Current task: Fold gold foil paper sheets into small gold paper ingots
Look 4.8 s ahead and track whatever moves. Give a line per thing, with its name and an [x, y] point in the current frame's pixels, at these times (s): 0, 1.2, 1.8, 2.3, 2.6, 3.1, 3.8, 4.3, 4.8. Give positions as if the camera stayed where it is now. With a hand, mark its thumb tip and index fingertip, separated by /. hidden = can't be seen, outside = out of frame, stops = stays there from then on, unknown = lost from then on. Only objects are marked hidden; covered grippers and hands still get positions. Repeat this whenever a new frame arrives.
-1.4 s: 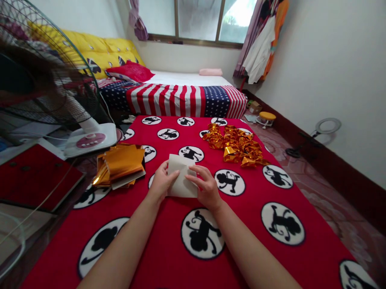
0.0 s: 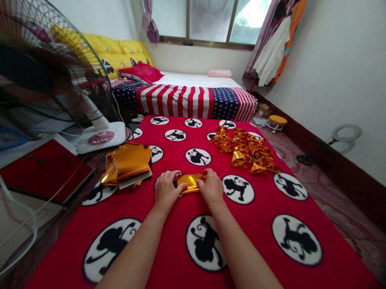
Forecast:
left hand: [186, 184]/[183, 174] [179, 176]/[180, 177] stops
right hand: [199, 180]/[202, 174] [197, 175]/[199, 182] [197, 176]/[198, 181] [197, 175]/[198, 181] [197, 176]/[198, 181] [198, 175]/[198, 181] [198, 175]/[199, 181] [198, 175]/[198, 182] [197, 178]/[197, 184]

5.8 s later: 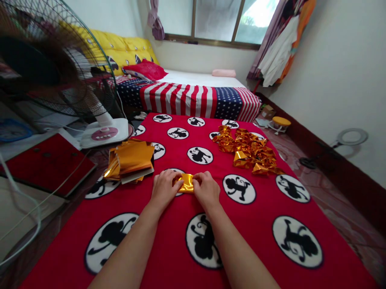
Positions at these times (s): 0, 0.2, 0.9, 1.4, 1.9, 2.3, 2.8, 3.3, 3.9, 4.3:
left hand: [182, 180]/[181, 177] [182, 185]/[181, 177] [182, 189]/[182, 177] [181, 190]/[180, 178] [178, 187]/[181, 177] [184, 191]/[180, 178] [178, 191]/[180, 177] [173, 190]/[181, 177] [177, 191]/[180, 177] unknown
right hand: [194, 180]/[194, 179] [187, 181]/[194, 179] [194, 191]/[193, 179] [196, 192]/[193, 178] [196, 192]/[193, 179] [185, 190]/[193, 178] [190, 191]/[193, 178] [202, 194]/[192, 179] [194, 192]/[193, 179] [204, 195]/[196, 183]

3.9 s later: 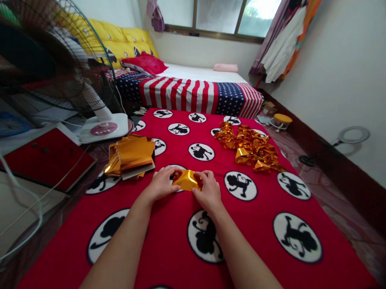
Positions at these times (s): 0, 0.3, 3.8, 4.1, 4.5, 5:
gold foil paper sheet with white back: [187, 181] [187, 181] [191, 163] stops
right hand: [196, 188]/[194, 175] [205, 191]/[198, 179] unknown

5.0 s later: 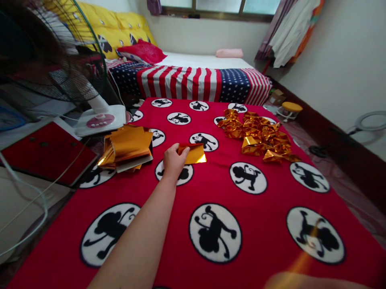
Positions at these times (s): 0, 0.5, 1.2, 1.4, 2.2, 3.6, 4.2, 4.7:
gold foil paper sheet with white back: [193, 153] [193, 151] [200, 158] [200, 158] [197, 150] [202, 150] [202, 151] [200, 146]
left hand: [188, 148]/[186, 150] [188, 146]/[187, 146] [192, 145]/[189, 155] [190, 145]/[187, 155] [186, 141]/[187, 149] [187, 142]/[189, 139] [192, 147]/[191, 143] [185, 144]/[190, 142]

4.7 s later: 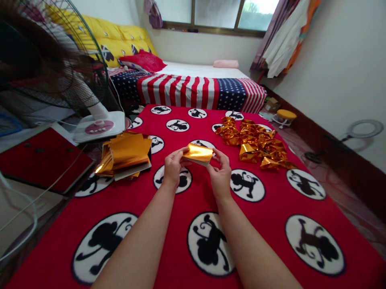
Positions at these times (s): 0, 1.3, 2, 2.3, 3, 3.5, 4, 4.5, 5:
gold foil paper sheet with white back: [198, 154] [207, 158] [196, 158] [196, 159] [203, 158] [201, 157] [200, 154] [201, 153] [203, 153]
left hand: [184, 152]/[189, 149] [192, 153]/[191, 145] [189, 154]/[181, 143] [188, 154]/[178, 141] [200, 164]/[199, 157] [200, 162]/[199, 160] [199, 164]/[198, 160] [201, 164]/[200, 161] [198, 158]/[198, 158]
right hand: [209, 163]/[213, 150] [215, 158]/[216, 155] [216, 160]/[219, 152] [206, 166]/[201, 159] [208, 161]/[207, 158] [208, 161]/[207, 156] [205, 163]/[203, 160] [205, 163]/[202, 160] [207, 161]/[205, 160]

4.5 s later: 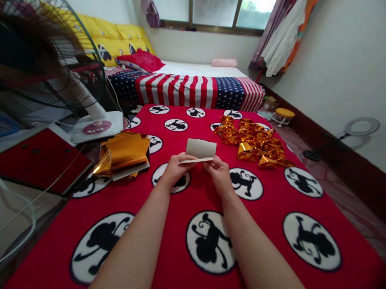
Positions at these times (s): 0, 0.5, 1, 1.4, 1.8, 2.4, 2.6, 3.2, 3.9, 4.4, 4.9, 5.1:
left hand: [199, 163]/[198, 161] [196, 158]/[197, 157] [197, 161]/[194, 153] [196, 160]/[192, 151] [194, 158]/[191, 151] [193, 157]/[191, 150] [193, 159]/[191, 150] [194, 158]/[192, 149] [194, 158]/[188, 145] [195, 158]/[186, 143] [194, 158]/[184, 143] [193, 155]/[184, 143]
right hand: [203, 162]/[200, 160] [205, 160]/[203, 159] [208, 157]/[208, 160] [205, 158]/[207, 162] [200, 163]/[204, 164] [205, 161]/[209, 166] [205, 161]/[210, 165] [201, 160]/[204, 161] [205, 158]/[207, 164] [206, 157]/[208, 165] [204, 160]/[205, 163] [206, 158]/[207, 162]

